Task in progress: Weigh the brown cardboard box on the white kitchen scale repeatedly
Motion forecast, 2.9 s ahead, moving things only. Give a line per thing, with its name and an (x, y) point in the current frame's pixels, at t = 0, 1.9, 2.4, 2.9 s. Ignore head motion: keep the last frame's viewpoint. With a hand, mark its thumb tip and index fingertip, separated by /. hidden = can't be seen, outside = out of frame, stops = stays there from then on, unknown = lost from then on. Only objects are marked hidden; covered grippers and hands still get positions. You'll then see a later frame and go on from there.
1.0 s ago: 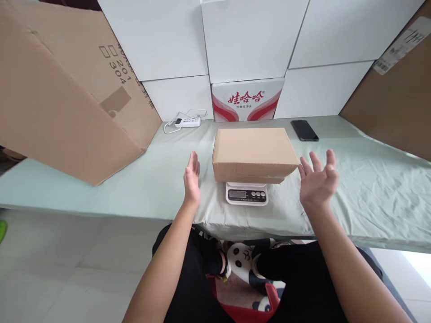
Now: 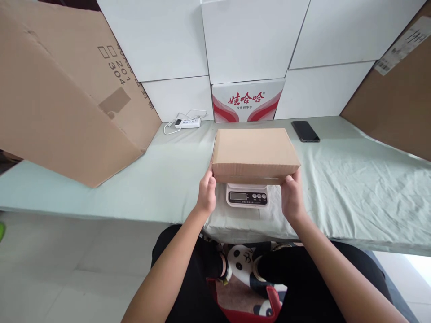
small plain brown cardboard box: (255, 156) (248, 136) (248, 128) (258, 155)
left hand: (211, 175)/(221, 157) (218, 137)/(227, 138) (215, 140)/(221, 133) (221, 172)/(224, 155)
right hand: (284, 174)/(283, 156) (271, 142)/(275, 128) (276, 142)/(284, 120) (288, 170)/(298, 147)

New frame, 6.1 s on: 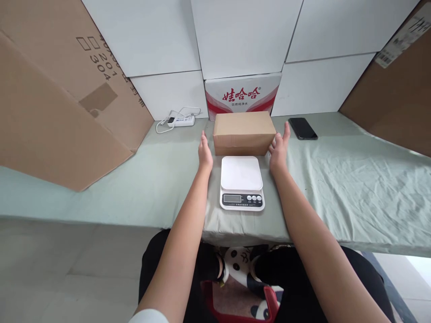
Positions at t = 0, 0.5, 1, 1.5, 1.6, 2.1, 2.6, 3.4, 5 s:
small plain brown cardboard box: (244, 134) (244, 134) (244, 133) (243, 132) (245, 130) (248, 150) (246, 157) (248, 156) (249, 152)
left hand: (201, 133)/(205, 130) (207, 134)/(217, 131) unknown

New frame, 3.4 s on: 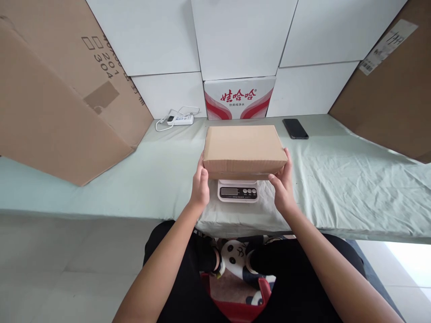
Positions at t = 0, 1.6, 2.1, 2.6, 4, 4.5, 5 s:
small plain brown cardboard box: (244, 153) (245, 149) (238, 128) (238, 132) stops
left hand: (203, 167)/(209, 149) (203, 164)/(208, 145) (209, 130)/(211, 127) (199, 132)/(200, 128) (206, 131)/(215, 130) (206, 131)/(215, 131) (210, 133)/(215, 128)
right hand: (268, 173)/(283, 147) (271, 165)/(282, 142) (258, 133)/(266, 119) (272, 133)/(282, 125) (260, 135)/(260, 125) (259, 135)/(261, 125) (256, 136)/(263, 121)

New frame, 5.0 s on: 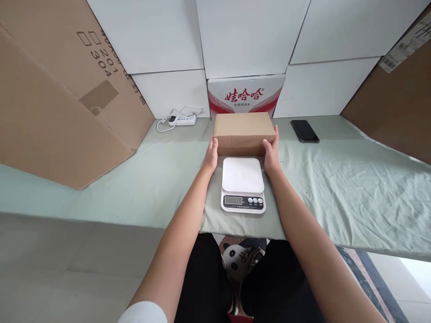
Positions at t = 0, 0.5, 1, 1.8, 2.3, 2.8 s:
small plain brown cardboard box: (244, 135) (248, 137) (251, 160) (250, 160) (251, 159) (255, 127)
left hand: (214, 136)/(219, 130) (204, 154)/(209, 130) (205, 181)/(212, 156) (199, 181)/(205, 155) (200, 183)/(206, 156) (203, 146)/(215, 125)
right hand: (263, 140)/(270, 123) (277, 150)/(292, 127) (285, 177)/(293, 153) (285, 183)/(294, 157) (284, 183)/(297, 158) unknown

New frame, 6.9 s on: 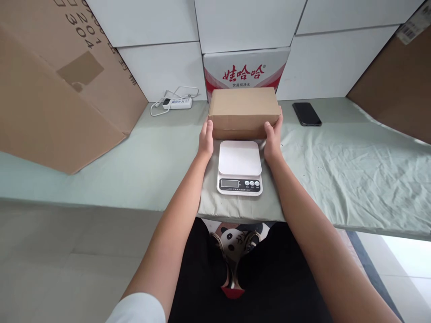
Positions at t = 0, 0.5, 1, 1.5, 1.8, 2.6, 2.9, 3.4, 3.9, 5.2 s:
small plain brown cardboard box: (244, 114) (254, 124) (249, 139) (251, 139) (251, 139) (250, 140) (250, 140) (250, 140) (251, 141) (244, 119)
left hand: (206, 115)/(212, 112) (210, 146)/(212, 123) (209, 158)/(211, 137) (212, 161)/(211, 140) (210, 161)/(208, 139) (194, 156)/(189, 137) (195, 156)/(192, 137) (202, 157)/(206, 139) (204, 155)/(211, 142) (198, 116)/(201, 114)
right hand: (266, 122)/(274, 102) (285, 148)/(304, 117) (282, 161)/(295, 134) (285, 160)/(296, 135) (284, 161)/(297, 135) (295, 160)/(305, 138) (295, 160)/(303, 139) (294, 159)/(292, 139) (290, 158)/(287, 138) unknown

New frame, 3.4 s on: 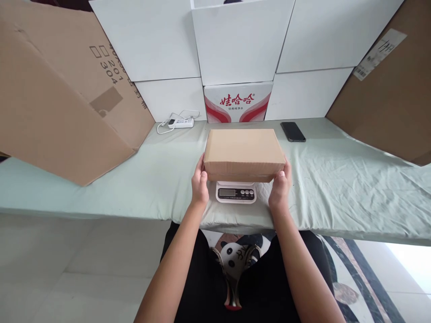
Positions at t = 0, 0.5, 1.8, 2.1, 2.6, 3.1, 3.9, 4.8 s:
small plain brown cardboard box: (244, 155) (244, 156) (239, 138) (239, 138) (239, 138) (239, 138) (240, 129) (243, 155)
left hand: (203, 170)/(206, 154) (205, 169)/(211, 157) (199, 136)/(202, 133) (193, 138)/(197, 133) (202, 136)/(205, 133) (198, 135)/(204, 131) (204, 132)/(215, 128) (202, 170)/(212, 156)

